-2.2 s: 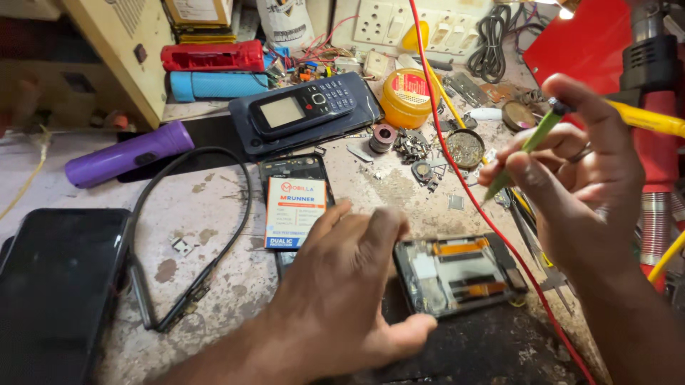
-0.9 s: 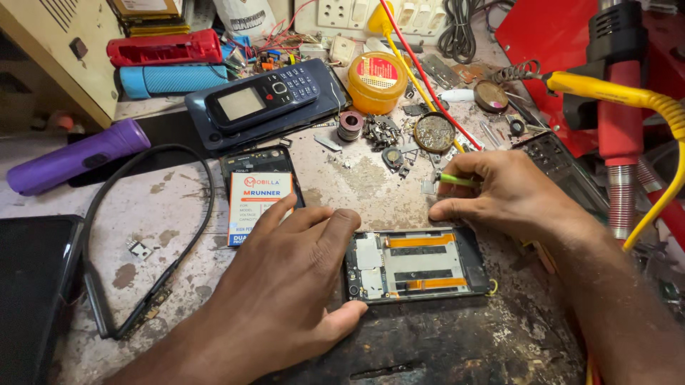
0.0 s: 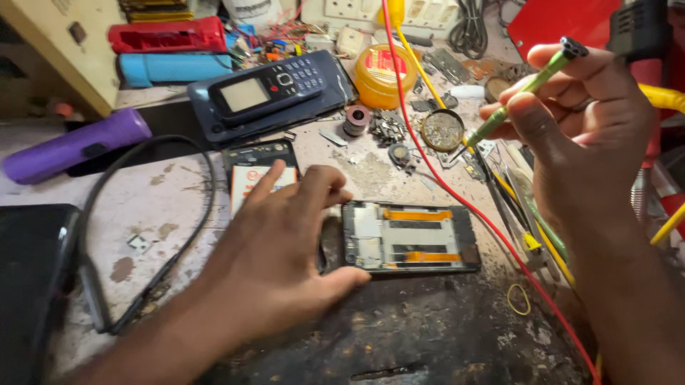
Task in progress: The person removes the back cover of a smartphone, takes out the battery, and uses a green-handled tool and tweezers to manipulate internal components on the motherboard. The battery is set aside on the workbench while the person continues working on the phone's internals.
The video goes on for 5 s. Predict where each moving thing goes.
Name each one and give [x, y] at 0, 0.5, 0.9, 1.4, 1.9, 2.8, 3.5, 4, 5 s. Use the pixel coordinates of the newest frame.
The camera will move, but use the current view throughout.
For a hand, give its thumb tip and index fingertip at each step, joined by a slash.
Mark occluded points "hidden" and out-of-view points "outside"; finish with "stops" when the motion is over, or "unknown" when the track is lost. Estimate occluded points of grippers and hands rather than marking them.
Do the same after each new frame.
opened smartphone with orange flex cables: [410, 237] [440, 249] [431, 246] [426, 250] [431, 254] [435, 254] [433, 255] [439, 252] [439, 252]
green precision screwdriver: [515, 101] [437, 157] [405, 169] [398, 177] [399, 178] [399, 182] [391, 176] [426, 147] [414, 151]
left hand: [361, 277]/[339, 188] [382, 292]/[365, 173] [383, 292]/[353, 166] [387, 296]/[350, 162] [381, 270]/[350, 181] [375, 239]/[366, 209] [376, 239]/[366, 205] [371, 216]/[363, 211] [364, 197]/[367, 186]
right hand: [510, 94]/[533, 63] [434, 166]/[481, 111] [407, 182]/[445, 137] [384, 202]/[432, 143] [392, 193]/[425, 142] [386, 207]/[419, 151] [391, 204]/[413, 141] [413, 178]/[458, 104] [408, 180]/[426, 100]

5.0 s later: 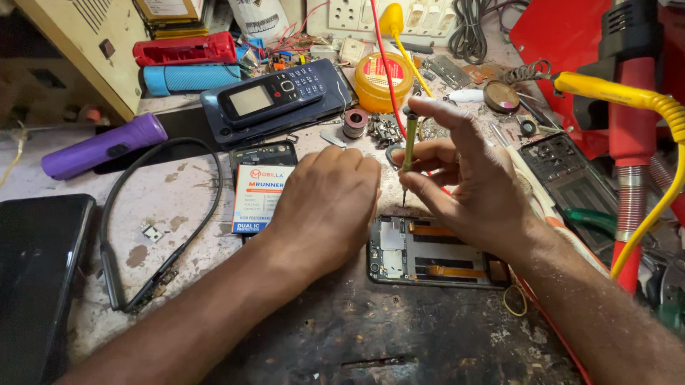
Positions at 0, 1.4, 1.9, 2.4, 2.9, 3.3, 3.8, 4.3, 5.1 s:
opened smartphone with orange flex cables: [437, 252] [427, 249] [421, 251] [425, 244] [426, 247] [429, 244] [430, 242] [432, 244] [436, 246]
green precision screwdriver: [409, 153] [396, 181] [398, 191] [382, 196] [394, 200] [391, 201] [391, 198] [393, 196] [404, 196]
left hand: [362, 198]/[365, 188] [377, 272]/[359, 193] [377, 272]/[360, 199] [378, 282]/[369, 217] [379, 275]/[376, 217] [374, 277]/[367, 228] [381, 267]/[372, 225] [383, 266]/[376, 221] [362, 232]/[378, 220]
right hand: [404, 182]/[418, 105] [387, 215]/[415, 149] [377, 219]/[423, 154] [382, 224]/[399, 167] [380, 225]/[408, 174] [385, 229]/[411, 179] [386, 232]/[414, 168] [384, 228]/[416, 161] [385, 228]/[416, 158]

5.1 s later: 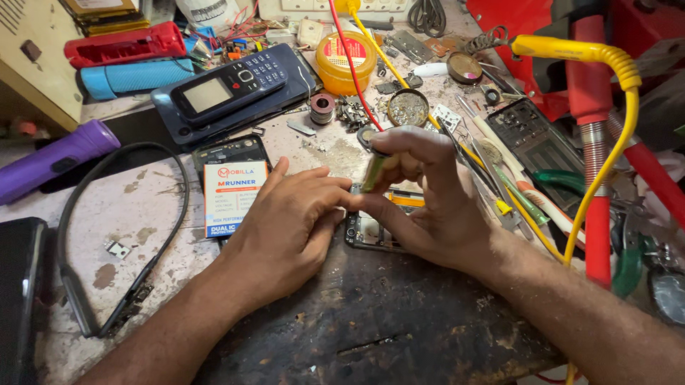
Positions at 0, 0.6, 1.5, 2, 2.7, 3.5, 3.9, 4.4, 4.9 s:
opened smartphone with orange flex cables: [409, 221] [405, 223] [398, 226] [390, 225] [393, 222] [392, 224] stops
green precision screwdriver: [371, 175] [366, 173] [370, 165] [351, 185] [359, 184] [348, 180] [353, 176] [364, 165] [382, 146]
left hand: [336, 218]/[350, 204] [341, 226]/[349, 209] [314, 194]/[336, 159] [352, 256]/[322, 141] [344, 258]/[342, 208] [341, 252]/[334, 211] [341, 255]/[337, 216] [344, 217]/[333, 213] [333, 195]/[335, 191]
right hand: [357, 210]/[378, 136] [368, 201]/[385, 136] [363, 204]/[389, 129] [339, 213]/[368, 145] [351, 212]/[368, 152] [350, 204]/[365, 145] [353, 206]/[368, 142] [365, 186]/[388, 129] [377, 166]/[410, 107]

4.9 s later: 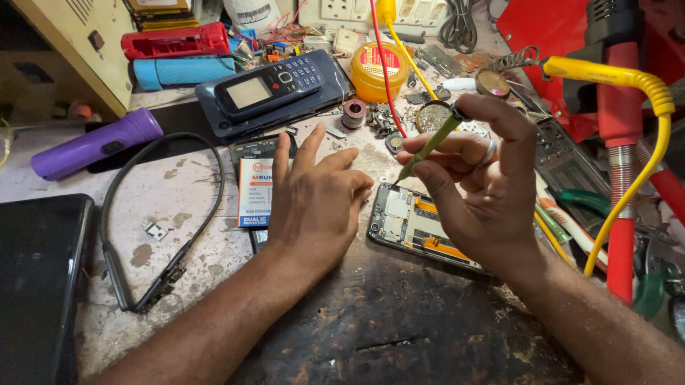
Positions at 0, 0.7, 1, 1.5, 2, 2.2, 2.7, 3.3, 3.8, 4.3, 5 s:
green precision screwdriver: [427, 149] [393, 188] [391, 193] [402, 190] [395, 190] [391, 192] [391, 191] [390, 193] [413, 171] [414, 162] [414, 161]
left hand: [366, 194]/[369, 190] [344, 219]/[366, 199] [346, 235]/[374, 219] [354, 245]/[375, 223] [364, 253]/[377, 219] [365, 252]/[378, 220] [364, 248]/[374, 216] [363, 254]/[368, 231] [370, 239]/[370, 229] [365, 237]/[359, 223] [358, 191]/[356, 182]
right hand: [418, 168]/[460, 112] [389, 221]/[415, 155] [380, 225]/[412, 159] [390, 218]/[413, 163] [386, 221]/[406, 161] [384, 220]/[405, 159] [385, 222]/[407, 159] [386, 218]/[407, 156] [408, 192]/[442, 130] [401, 189]/[434, 129] [402, 185]/[435, 124]

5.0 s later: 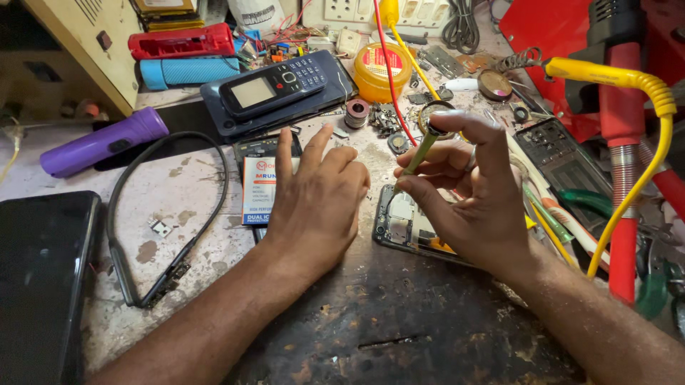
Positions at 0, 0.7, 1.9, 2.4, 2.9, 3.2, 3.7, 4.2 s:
green precision screwdriver: [416, 160] [405, 192] [406, 209] [412, 208] [410, 205] [398, 209] [443, 144] [439, 144]
left hand: [360, 190]/[358, 181] [371, 257]/[377, 226] [371, 253]/[380, 230] [373, 255]/[380, 235] [374, 253]/[379, 235] [377, 255]/[388, 229] [372, 239]/[376, 234] [381, 184]/[368, 180]
right hand: [404, 185]/[437, 124] [394, 227]/[422, 156] [410, 231]/[428, 187] [413, 228]/[433, 186] [404, 236]/[420, 182] [399, 233]/[413, 175] [434, 170]/[470, 89] [423, 170]/[463, 91]

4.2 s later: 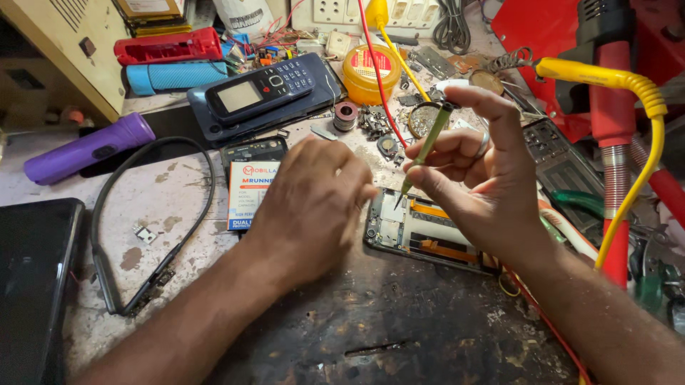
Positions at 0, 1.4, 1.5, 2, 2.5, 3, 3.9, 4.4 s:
green precision screwdriver: [424, 152] [447, 167] stops
black tweezers: hidden [476, 178] [477, 174] [495, 120] [488, 138] [525, 106] [430, 333] [491, 297]
left hand: [370, 192]/[357, 187] [411, 273]/[385, 231] [383, 264]/[363, 203] [378, 260]/[373, 163] [379, 258]/[375, 166] [375, 263]/[372, 168] [373, 266]/[379, 174] [389, 263]/[388, 252]
right hand: [411, 178]/[448, 98] [471, 180]/[484, 162] [472, 182]/[486, 159] [482, 139]/[480, 119] [480, 135]/[475, 143] [501, 114]/[491, 117] [394, 303]/[417, 302] [471, 282]/[469, 283]

